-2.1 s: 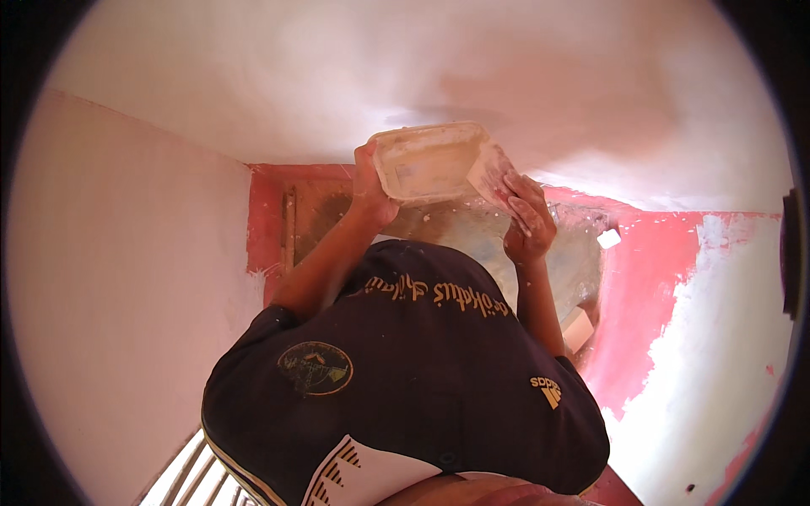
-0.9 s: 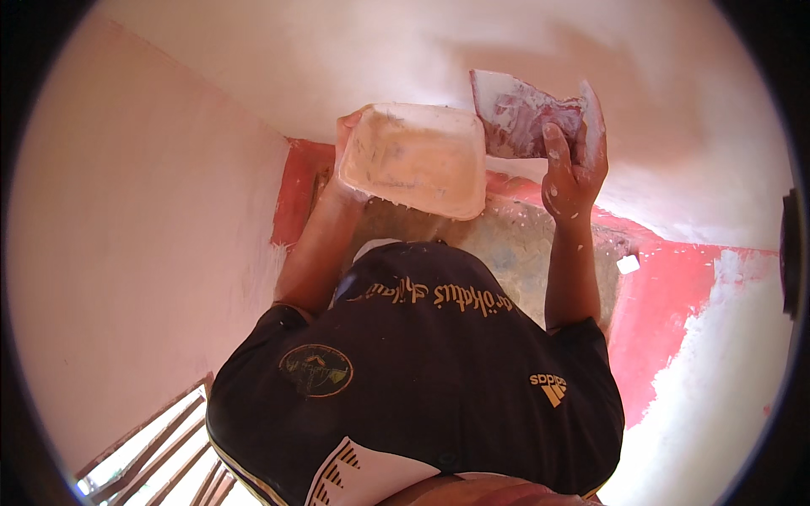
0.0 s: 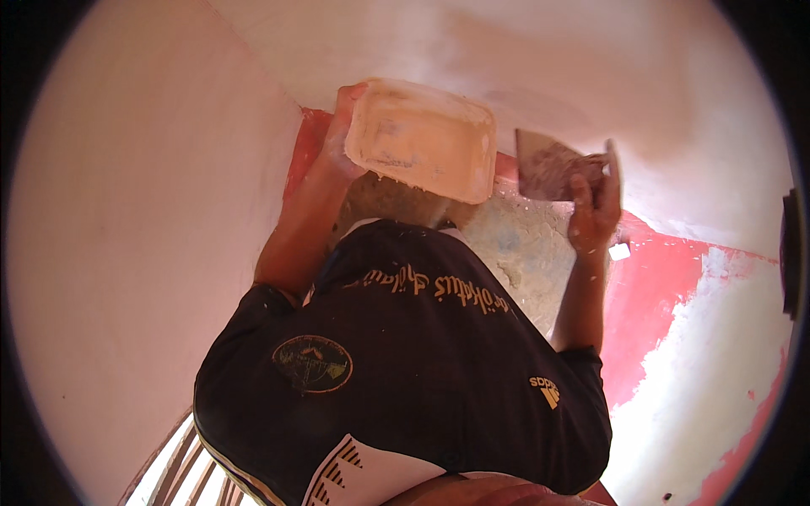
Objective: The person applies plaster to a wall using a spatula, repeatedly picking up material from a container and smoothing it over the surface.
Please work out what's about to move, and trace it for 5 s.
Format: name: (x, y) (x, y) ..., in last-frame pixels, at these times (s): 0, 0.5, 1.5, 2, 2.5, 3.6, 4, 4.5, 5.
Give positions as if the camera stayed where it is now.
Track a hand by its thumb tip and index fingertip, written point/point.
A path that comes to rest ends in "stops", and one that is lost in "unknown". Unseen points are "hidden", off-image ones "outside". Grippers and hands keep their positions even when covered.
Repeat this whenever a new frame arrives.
plastic plaster container: (421, 140) (426, 136) (414, 127) (415, 133) (407, 134) (406, 131) (404, 130) (391, 131) (371, 150)
plaster-covered spatula: (554, 168) (525, 113) (490, 104) (472, 116) (464, 142) (445, 163) (435, 164) (443, 155) (452, 164)
left hand: (356, 88)/(398, 87) (390, 78)/(412, 86) (382, 81)/(395, 93) (393, 95)/(397, 105) (384, 86)/(389, 106) (389, 103)/(402, 107) (392, 118)/(396, 117) (354, 124)/(367, 115) (339, 143)/(354, 137)
right hand: (577, 174)/(603, 144) (543, 110)/(511, 73) (500, 90)/(479, 58) (468, 111)/(456, 84) (453, 135)/(440, 114) (451, 142)/(441, 123) (443, 138)/(435, 122) (458, 146)/(455, 130) (459, 170)/(461, 166)

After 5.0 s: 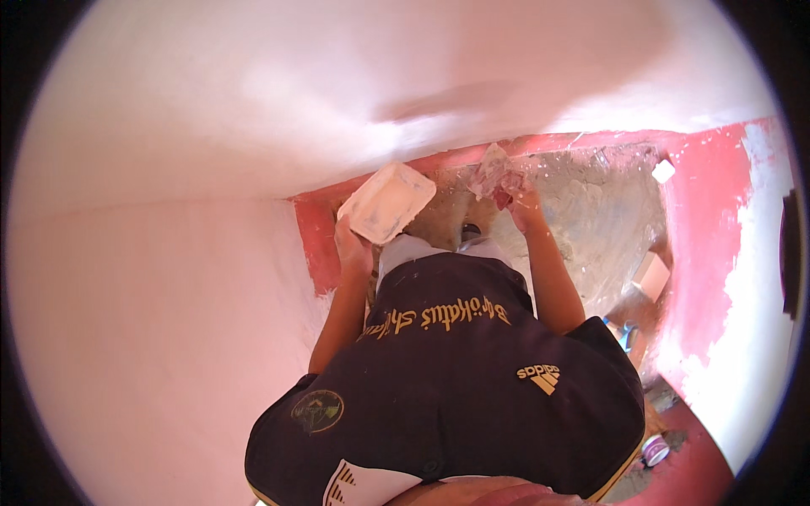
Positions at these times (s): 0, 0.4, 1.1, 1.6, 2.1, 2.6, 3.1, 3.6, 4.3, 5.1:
plastic plaster container: (387, 202) (327, 235) (285, 243) (286, 246) (283, 246) (271, 247) (265, 244) (277, 251) (284, 244) (265, 245)
plaster-covered spatula: (492, 176) (494, 146) (497, 126) (523, 128) (528, 133) (526, 127) (526, 130) (519, 130) (439, 126) (487, 138)
left hand: (345, 212)/(360, 196) (284, 245)/(302, 228) (242, 246)/(262, 233) (243, 247)/(263, 234) (236, 248)/(258, 236) (225, 252)/(249, 235) (217, 250)/(240, 230) (226, 251)/(251, 233) (231, 242)/(257, 226) (213, 250)/(237, 229)
right hand: (504, 181)/(503, 174) (495, 154)/(496, 146) (479, 136)/(489, 130) (495, 135)/(495, 131) (499, 142)/(500, 137) (495, 139)/(496, 132) (495, 139)/(495, 131) (498, 137)/(504, 129) (447, 142)/(446, 132) (476, 147)/(470, 145)

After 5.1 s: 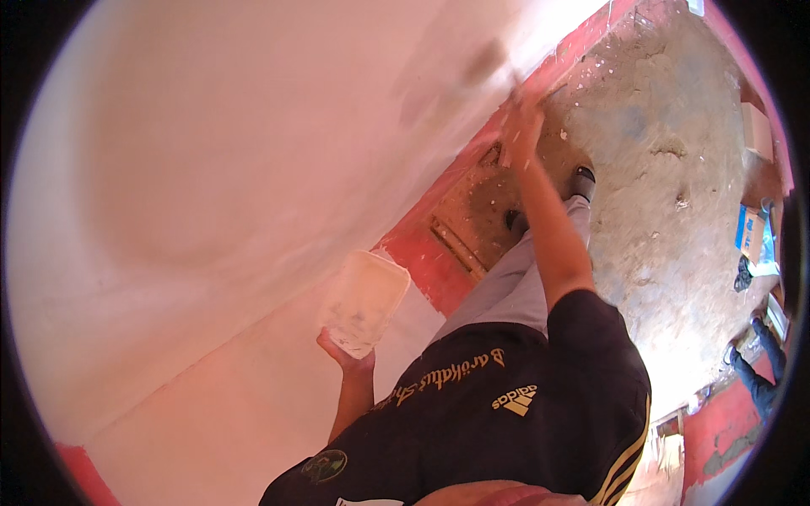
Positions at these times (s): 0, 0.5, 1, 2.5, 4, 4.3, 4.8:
plastic plaster container: (363, 304) (356, 303) (357, 307) (353, 296) (344, 298) stops
plaster-covered spatula: (516, 91) (499, 120) (522, 99) (422, 185) (435, 131) (570, 14) (564, 38)
left hand: (321, 327)/(335, 301) (310, 326)/(325, 297) (312, 329)/(326, 301) (304, 327)/(320, 294) (298, 330)/(312, 298) (299, 327)/(314, 296) (293, 334)/(308, 299)
right hand: (512, 108)/(505, 108) (500, 110)/(499, 97) (516, 99)/(517, 92) (428, 185)/(429, 156) (460, 131)/(460, 109) (557, 38)/(557, 25) (562, 44)/(559, 32)

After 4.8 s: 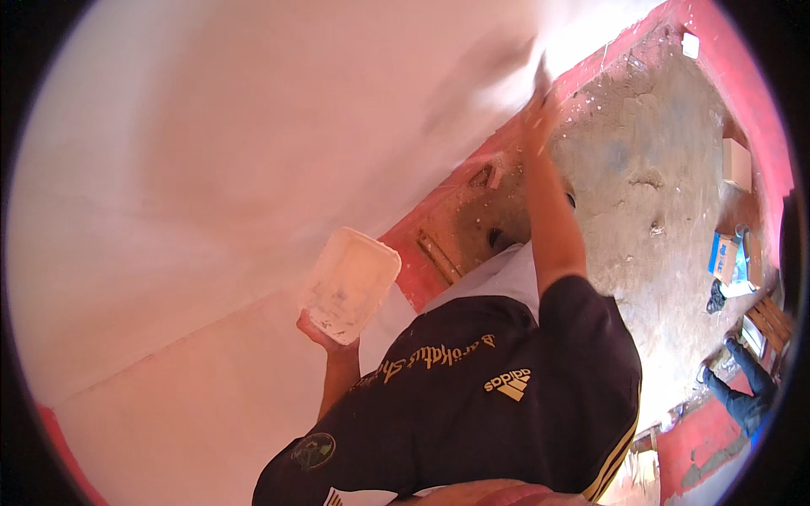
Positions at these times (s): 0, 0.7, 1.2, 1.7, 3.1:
plastic plaster container: (351, 285) (352, 293) (353, 289) (376, 260) (492, 176)
plaster-covered spatula: (542, 78) (526, 55) (559, 51) (480, 164) (510, 92)
left hand: (301, 309)/(316, 280) (302, 313)/(319, 286) (306, 312)/(322, 283) (323, 284)/(341, 257) (443, 205)/(436, 178)
right hand: (539, 84)/(538, 73) (528, 73)/(525, 69) (552, 59)/(546, 56) (505, 161)/(503, 155) (538, 63)/(501, 21)

